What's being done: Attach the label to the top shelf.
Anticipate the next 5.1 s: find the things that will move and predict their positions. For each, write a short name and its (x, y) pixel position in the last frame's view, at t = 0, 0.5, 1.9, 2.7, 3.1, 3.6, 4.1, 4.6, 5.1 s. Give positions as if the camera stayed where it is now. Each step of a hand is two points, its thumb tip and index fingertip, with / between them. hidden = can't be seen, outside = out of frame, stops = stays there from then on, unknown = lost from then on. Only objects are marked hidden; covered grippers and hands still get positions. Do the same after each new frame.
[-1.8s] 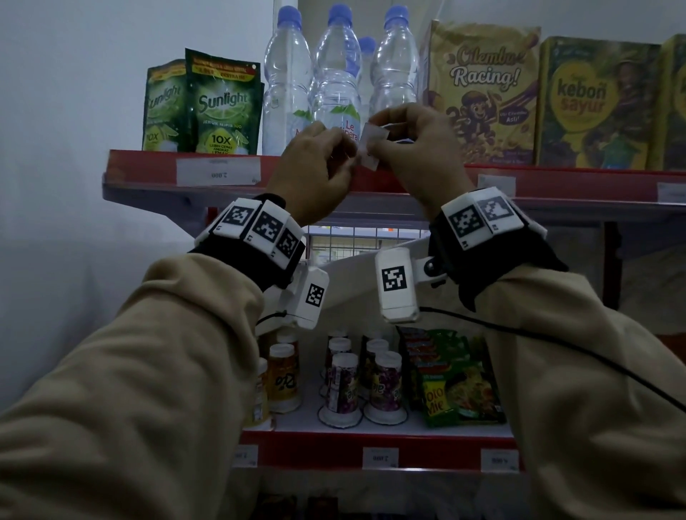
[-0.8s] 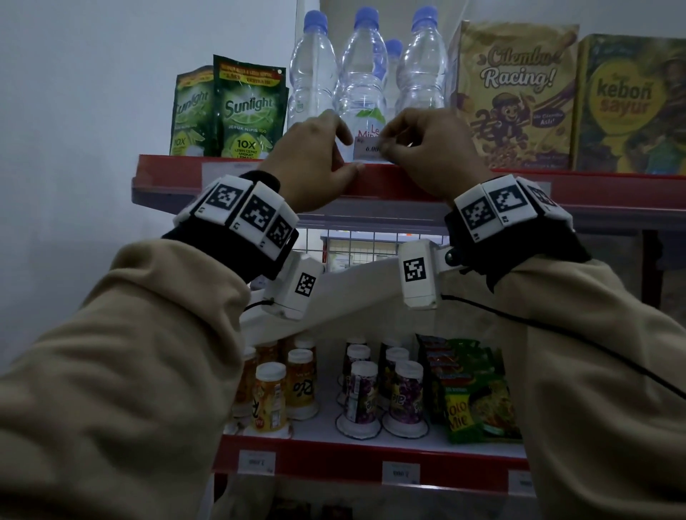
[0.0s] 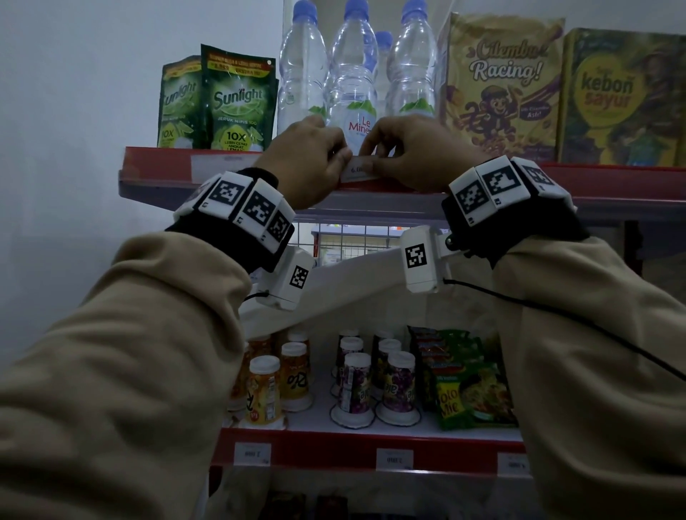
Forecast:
wide white Sunlight price label: (225, 164) (225, 164) (225, 164) (225, 164) (208, 171) (215, 168) (229, 101) (228, 141) (201, 135)
left hand: (350, 145)/(339, 148) (343, 147)/(333, 150) (240, 171)/(243, 140) (224, 174)/(217, 142) (214, 174)/(210, 149) (203, 159)/(199, 132) (195, 122)/(201, 128) (192, 137)/(192, 135) (166, 126)/(168, 107)
right hand: (364, 163)/(365, 156) (367, 165)/(368, 161) (263, 165)/(281, 155) (233, 170)/(229, 148) (210, 172)/(229, 155) (222, 162)/(232, 154) (217, 125)/(236, 106) (251, 124)/(251, 117) (231, 118)/(226, 113)

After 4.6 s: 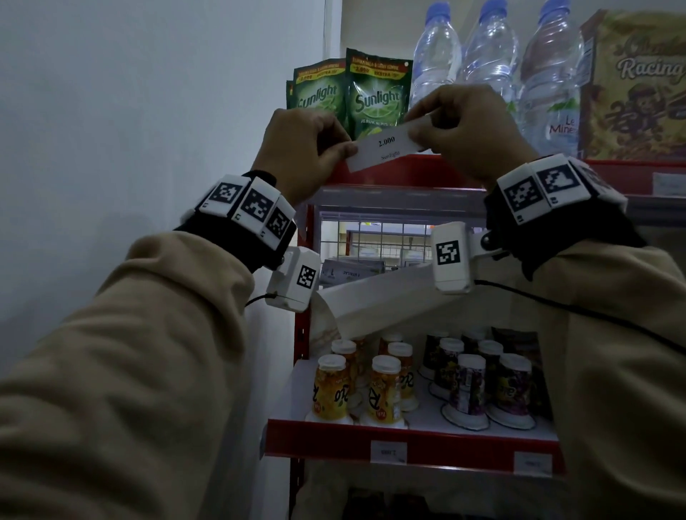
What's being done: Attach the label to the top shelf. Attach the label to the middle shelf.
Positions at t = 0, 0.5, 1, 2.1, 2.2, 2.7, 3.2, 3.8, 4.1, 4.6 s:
wide white Sunlight price label: (388, 144) (362, 138) (361, 156) (358, 172) (359, 171) (360, 172) (360, 175) hidden hidden hidden
left hand: (353, 140)/(347, 138) (332, 129)/(328, 110) (339, 143)/(336, 140) (340, 146)/(333, 144) (341, 147)/(332, 144) (342, 146)/(330, 144) (346, 271)/(336, 240) (315, 472)/(292, 414) (310, 474)/(276, 421) (322, 472)/(317, 435)
right hand: (413, 126)/(410, 120) (389, 120)/(383, 116) (388, 141)/(384, 136) (391, 171)/(395, 152) (391, 170)/(396, 152) (390, 169)/(401, 149) (410, 267)/(409, 255) (403, 482)/(393, 431) (395, 498)/(388, 441) (397, 488)/(388, 430)

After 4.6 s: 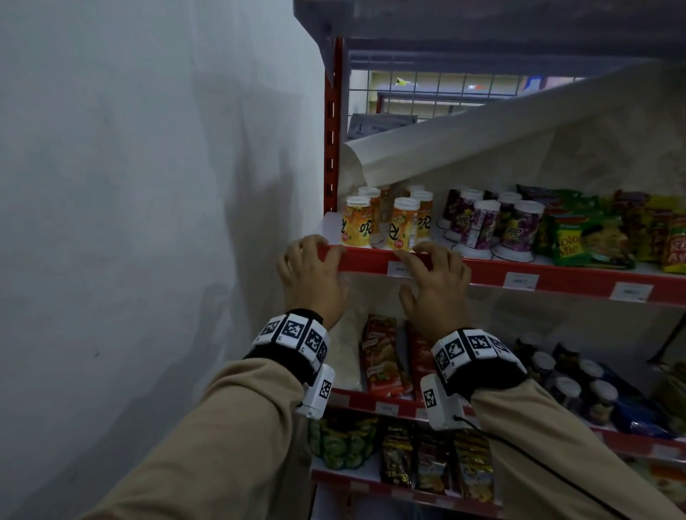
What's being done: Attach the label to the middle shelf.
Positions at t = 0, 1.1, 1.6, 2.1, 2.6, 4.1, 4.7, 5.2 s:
small white price label: (400, 269) (389, 267) (401, 252) (391, 251) (381, 261) (381, 267) stops
left hand: (348, 277)/(345, 254) (374, 268)/(378, 261) (386, 250)/(383, 247) (364, 265)/(366, 248) (368, 260)/(368, 251) (370, 259)/(367, 255) (486, 285)/(486, 264) (487, 277)/(496, 267)
right hand: (406, 291)/(402, 253) (398, 267)/(401, 260) (401, 256)/(409, 239) (406, 247)/(400, 245) (393, 259)/(387, 255) (418, 272)/(422, 259) (526, 287)/(535, 273) (522, 290)/(525, 276)

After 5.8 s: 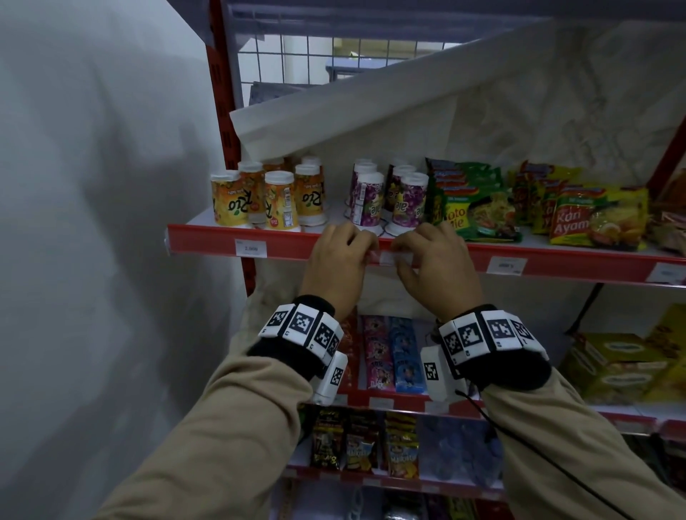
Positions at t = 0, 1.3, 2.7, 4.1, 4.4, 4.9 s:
small white price label: (394, 258) (392, 238) (391, 259) stops
small white price label: (506, 265) (506, 265) (506, 265) (505, 267) (514, 253) (522, 247)
left hand: (360, 255)/(368, 248) (377, 247)/(370, 242) (378, 247)/(371, 247) (484, 267)/(478, 258) (491, 255)/(478, 253) (498, 251)/(481, 250)
right hand: (399, 260)/(397, 250) (402, 234)/(395, 230) (410, 252)/(409, 249) (499, 269)/(507, 258) (520, 248)/(524, 246) (533, 241)/(526, 236)

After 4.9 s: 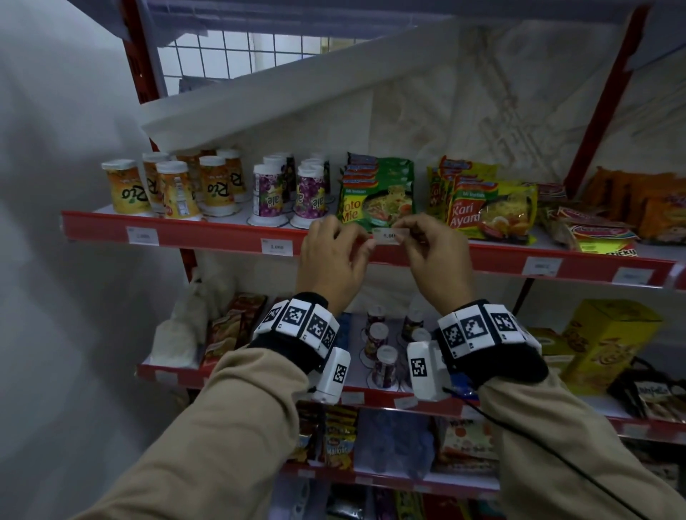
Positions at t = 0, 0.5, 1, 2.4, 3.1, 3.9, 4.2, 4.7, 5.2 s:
small white price label: (389, 236) (385, 244) (383, 252) (390, 255) stops
small white price label: (541, 266) (541, 266) (541, 266) (541, 266) (541, 266) (525, 248) (523, 253) stops
left hand: (370, 240)/(360, 239) (368, 245)/(364, 240) (370, 245)/(363, 241) (390, 251)/(387, 236) (501, 284)/(506, 257) (520, 251)/(501, 246) (512, 253)/(500, 254) stops
right hand: (400, 230)/(396, 226) (398, 237)/(396, 236) (396, 250)/(392, 243) (470, 266)/(487, 253) (539, 270)/(543, 257) (538, 254)/(543, 238) (539, 246)/(535, 243) (538, 245)/(537, 241) (538, 252)/(538, 247)

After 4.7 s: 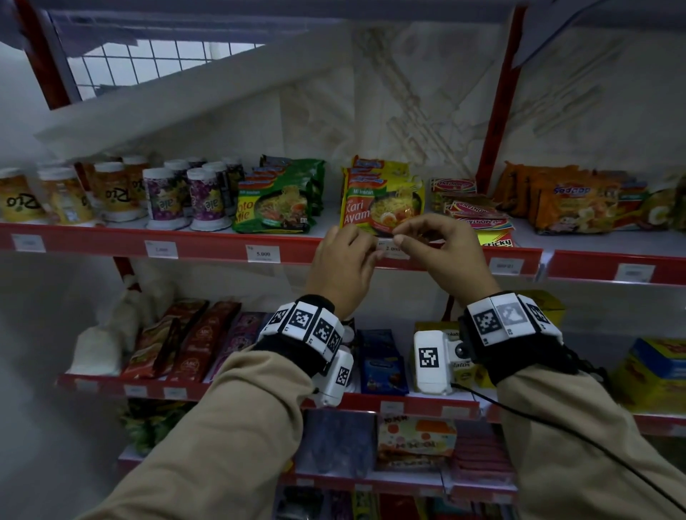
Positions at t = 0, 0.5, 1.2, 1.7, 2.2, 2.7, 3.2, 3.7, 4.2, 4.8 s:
small white price label: (392, 249) (393, 248) (388, 251) (386, 259) stops
small white price label: (506, 266) (506, 266) (506, 266) (506, 266) (506, 266) (506, 266) (506, 266) (506, 266) (518, 248) (499, 251)
left hand: (378, 250)/(369, 250) (379, 250)/(370, 251) (373, 251)/(368, 247) (373, 249)/(363, 251) (371, 249)/(363, 250) (365, 252)/(366, 249) (425, 261)/(427, 245) (475, 273)/(474, 253) (485, 260)/(476, 253) (484, 252)/(473, 252)
right hand: (397, 238)/(398, 235) (400, 245)/(401, 241) (396, 252)/(398, 243) (398, 258)/(397, 253) (399, 258)/(399, 255) (413, 263)/(419, 253) (496, 271)/(507, 255) (507, 269)/(509, 257) (523, 242)/(523, 240) (515, 244)/(515, 237)

